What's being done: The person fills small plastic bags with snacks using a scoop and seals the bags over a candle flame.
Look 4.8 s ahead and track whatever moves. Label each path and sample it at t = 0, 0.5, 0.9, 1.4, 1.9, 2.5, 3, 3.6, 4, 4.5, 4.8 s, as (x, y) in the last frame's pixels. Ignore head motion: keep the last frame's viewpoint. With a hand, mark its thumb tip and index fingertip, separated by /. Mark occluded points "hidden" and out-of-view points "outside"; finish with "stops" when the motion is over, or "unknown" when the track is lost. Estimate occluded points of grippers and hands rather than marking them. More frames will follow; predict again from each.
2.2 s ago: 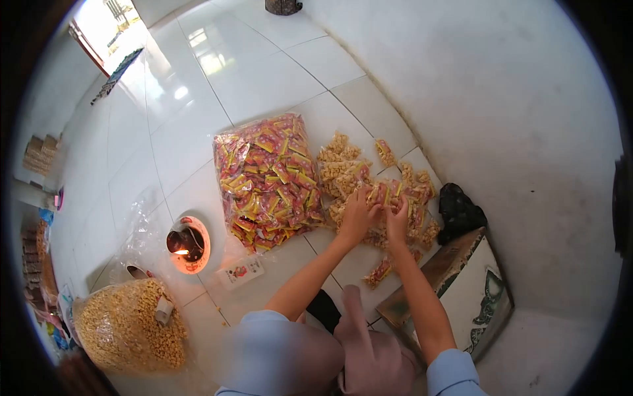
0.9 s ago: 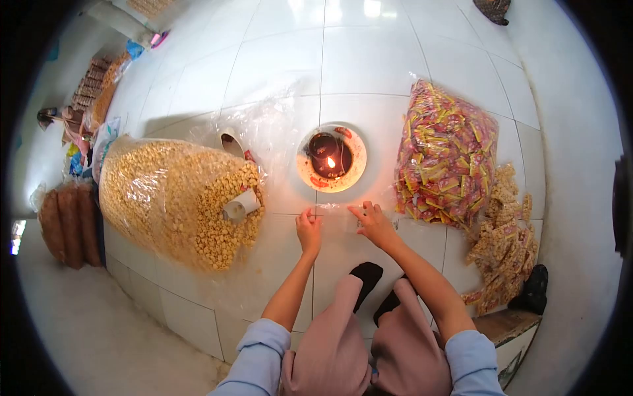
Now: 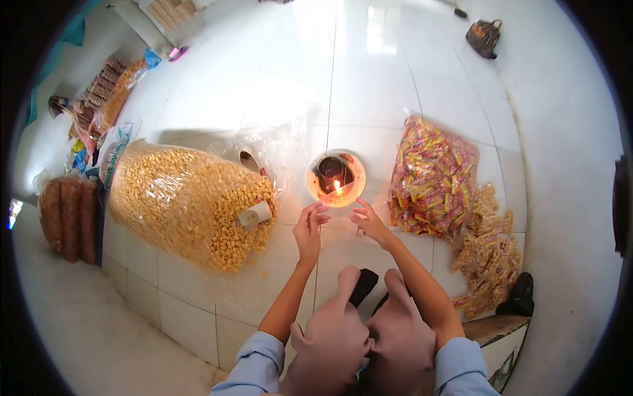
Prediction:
small clear plastic bag: (339, 222) (413, 209) (409, 228) (394, 239) (359, 242) (324, 233) (309, 268) (272, 259) (213, 244) (234, 247) (234, 249)
left hand: (315, 211)/(321, 203) (372, 182)/(359, 137) (409, 224)/(390, 226) (400, 232)/(388, 224) (352, 242)/(349, 231) (294, 226)/(297, 221) (308, 281)/(282, 243) (275, 251)/(258, 238) (234, 244)/(216, 227) (241, 244)/(232, 243) (240, 245)/(232, 245)
right hand: (350, 214)/(356, 201) (433, 185)/(435, 182) (424, 216)/(435, 212) (434, 224)/(418, 209) (405, 241)/(394, 220) (405, 234)/(395, 215) (354, 253)/(344, 236) (293, 251)/(284, 237) (239, 218)/(233, 211) (261, 225)/(252, 204) (258, 220)/(246, 202)

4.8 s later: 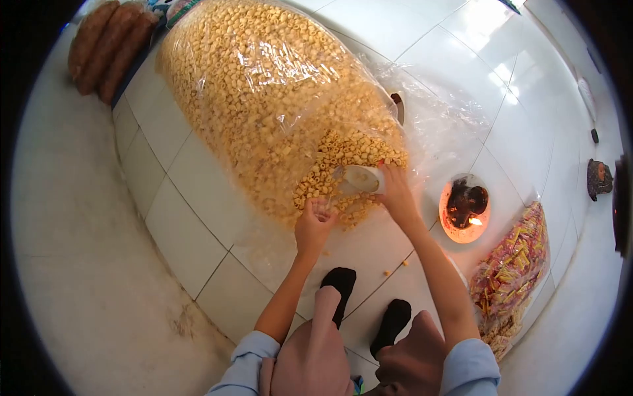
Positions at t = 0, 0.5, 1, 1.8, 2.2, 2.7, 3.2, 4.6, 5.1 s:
small clear plastic bag: (323, 212) (311, 214) (314, 218) (337, 189) (351, 184) (348, 186) (337, 185) (341, 183) (335, 179)
white plastic scoop: (363, 179) (379, 189) (369, 173) (385, 164) (395, 170) (380, 169) (384, 149) (373, 163) (365, 180)
left hand: (336, 213)/(322, 205) (323, 217)/(309, 207) (323, 223)/(311, 213) (347, 204)/(331, 184) (362, 192)/(350, 165) (361, 195)/(345, 168) (354, 191)/(336, 166) (357, 192)/(337, 166) (346, 190)/(336, 167)
right hand: (375, 196)/(380, 166) (387, 206)/(385, 175) (379, 185)/(369, 157) (402, 186)/(393, 147) (417, 186)/(401, 150) (407, 180)/(382, 152) (406, 166)/(387, 135) (405, 172)/(377, 149) (365, 171)/(371, 148)

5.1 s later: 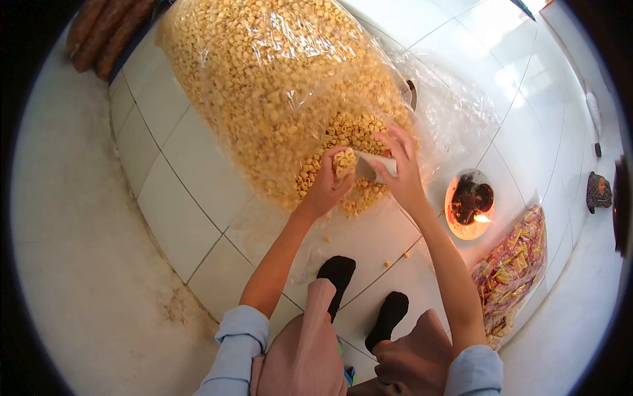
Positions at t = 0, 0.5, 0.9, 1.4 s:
small clear plastic bag: (343, 163) (407, 167) hidden hidden
white plastic scoop: (375, 166) (380, 188) stops
left hand: (355, 176)/(346, 151) (405, 188)/(401, 138) unknown
right hand: (377, 157)/(386, 133) (442, 172)/(448, 164) unknown

